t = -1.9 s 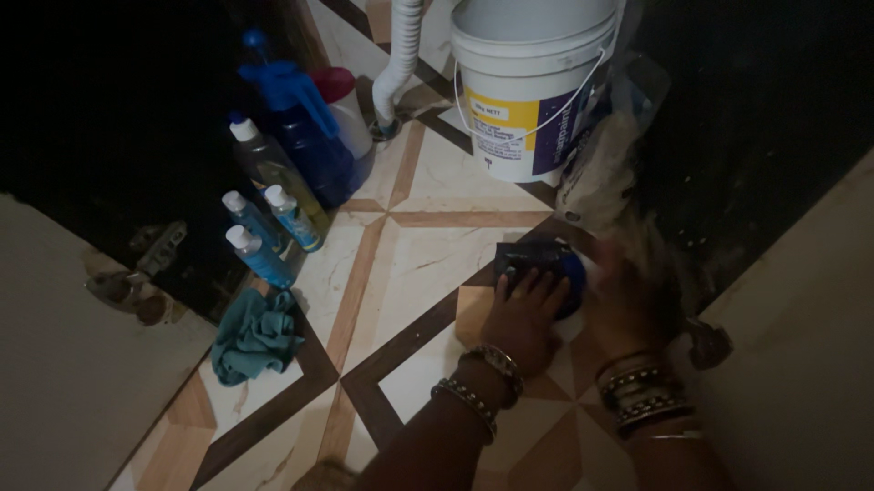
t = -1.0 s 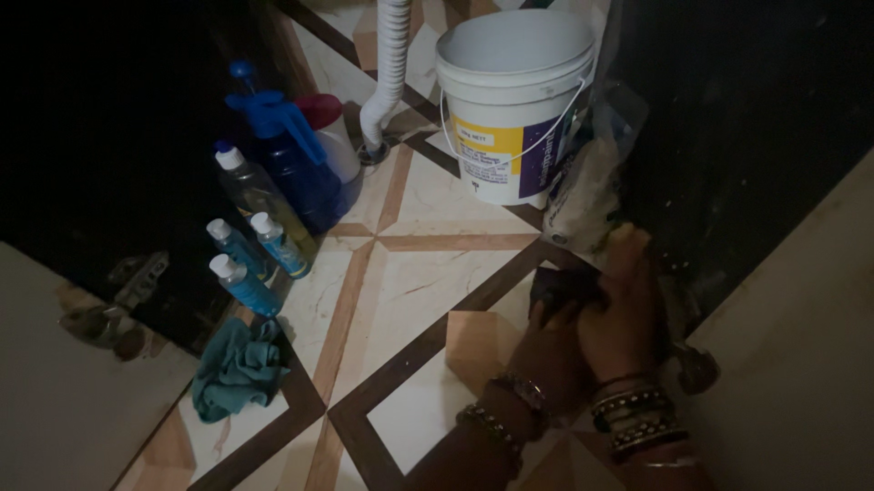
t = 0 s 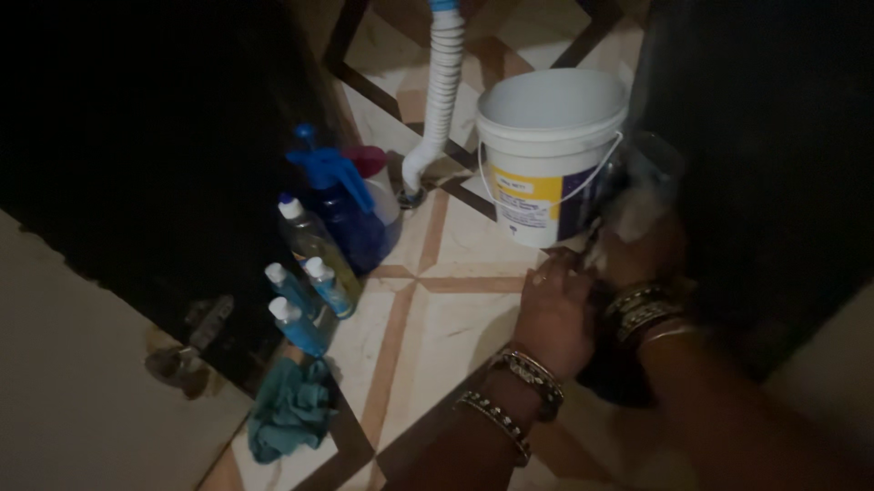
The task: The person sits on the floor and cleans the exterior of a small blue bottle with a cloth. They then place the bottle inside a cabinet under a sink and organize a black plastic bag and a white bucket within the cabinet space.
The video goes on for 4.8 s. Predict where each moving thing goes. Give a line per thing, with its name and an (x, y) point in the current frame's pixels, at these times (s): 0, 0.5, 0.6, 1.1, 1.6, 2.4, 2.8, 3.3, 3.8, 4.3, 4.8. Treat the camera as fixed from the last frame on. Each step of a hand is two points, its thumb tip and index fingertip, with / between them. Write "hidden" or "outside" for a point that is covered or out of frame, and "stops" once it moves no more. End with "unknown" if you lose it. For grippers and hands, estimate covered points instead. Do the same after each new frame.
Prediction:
black and white napkin packet: (631, 205) (633, 201) (644, 185) (638, 212) (785, 105) hidden hidden hidden hidden hidden hidden
left hand: (590, 311)/(592, 271) (567, 274)/(548, 237) (564, 241)/(523, 208) (533, 94)/(464, 73) outside unknown
right hand: (605, 226)/(658, 202) (696, 188)/(716, 172) (724, 168)/(749, 154) outside/(849, 17) unknown

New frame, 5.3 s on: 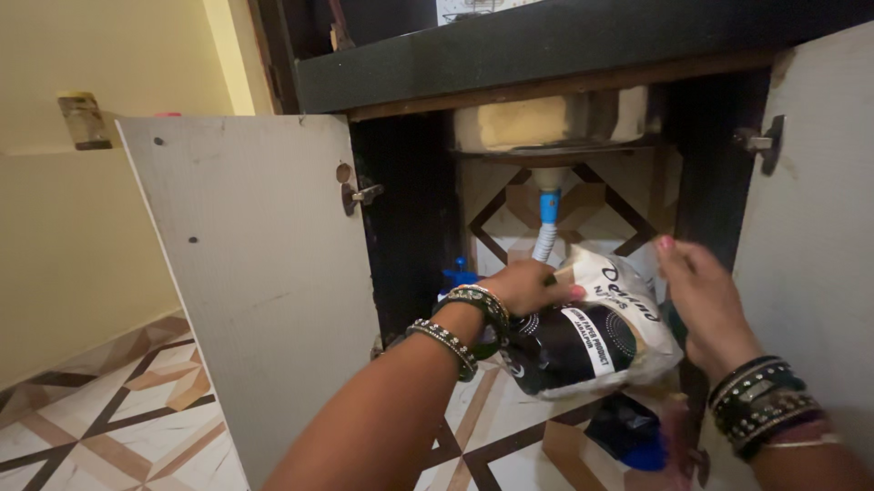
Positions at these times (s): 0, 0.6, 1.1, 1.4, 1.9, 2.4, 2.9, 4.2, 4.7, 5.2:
black and white napkin packet: (594, 330) (590, 326) (619, 288) (625, 289) (623, 286) (599, 272) (601, 278) (625, 318) (642, 346) (632, 341)
left hand: (588, 296)/(558, 302) (601, 280)/(576, 279) (581, 208)/(570, 239) (587, 223)/(588, 249) (595, 244)/(589, 266) (552, 249)/(545, 260) (573, 252)/(576, 253) (611, 365)/(623, 333) (618, 386)/(625, 360) (628, 395)/(625, 381)
right hand: (663, 238)/(653, 247) (635, 266)/(614, 262) (675, 254)/(655, 249) (680, 274)/(655, 269) (701, 256)/(675, 259) (644, 267)/(630, 262) (655, 267)/(632, 256) (629, 334)/(644, 329) (663, 360)/(679, 354) (655, 364)/(669, 356)

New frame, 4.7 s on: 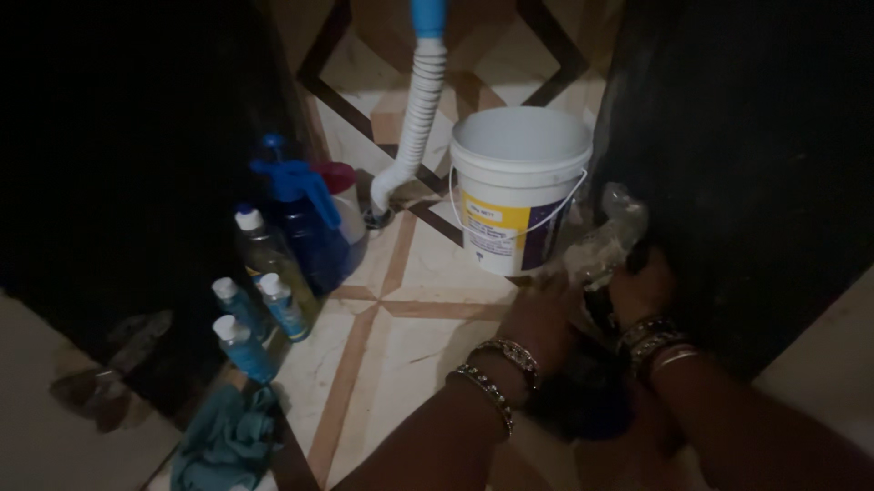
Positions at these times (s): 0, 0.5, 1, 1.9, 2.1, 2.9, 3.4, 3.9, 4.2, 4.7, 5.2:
black and white napkin packet: (601, 252) (580, 243) (575, 229) (585, 218) (587, 223) (590, 216) stops
folded black and blue plastic bags: (584, 393) (584, 393) (584, 393) (594, 386) (569, 377) (549, 329) (546, 311) (550, 308) (546, 300) (546, 313) (546, 313)
small pink plastic packet: hidden hidden hidden hidden hidden (612, 318) (603, 310) (610, 309) (622, 331) (644, 372) (670, 419)
left hand: (567, 326)/(577, 280) (582, 337)/(575, 311) (574, 363)/(574, 331) (594, 408)/(590, 348) (582, 442)/(601, 403) (573, 366)/(567, 325) (585, 381)/(575, 327) (576, 365)/(572, 321) (592, 332)/(586, 286) (757, 330)/(723, 278) unknown
right hand: (619, 262)/(640, 250) (598, 263)/(615, 248) (588, 256)/(604, 234) (579, 249)/(592, 229) (584, 267)/(597, 241) (581, 354)/(598, 302) (587, 325)/(592, 291) (588, 333)/(596, 290) (600, 310)/(600, 291) (743, 271)/(716, 292) unknown

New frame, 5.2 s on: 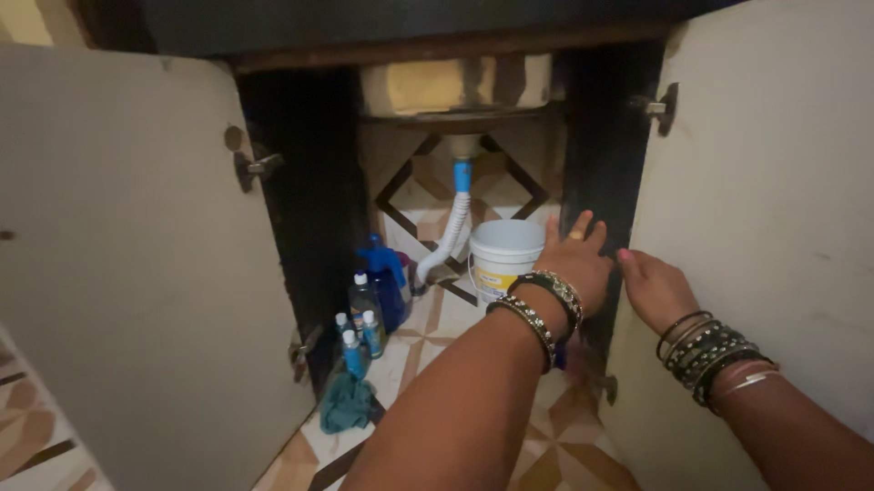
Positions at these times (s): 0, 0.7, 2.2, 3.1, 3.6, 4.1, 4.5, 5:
small pink plastic packet: (579, 361) (579, 361) hidden (562, 355) (559, 353) (562, 362) (560, 360) (563, 352)
left hand: (597, 284)/(602, 264) (629, 298)/(635, 240) (564, 358)/(558, 334) (553, 387)/(545, 375) (551, 393)/(542, 384) (556, 388)/(546, 378) (563, 390)/(554, 343) (556, 389)/(546, 384)
right hand: (624, 254)/(625, 258) (641, 221)/(626, 223) (565, 337)/(568, 329) (573, 385)/(561, 362) (552, 374)/(555, 328) (565, 401)/(552, 361) (598, 403)/(574, 371) (550, 374)/(557, 332)

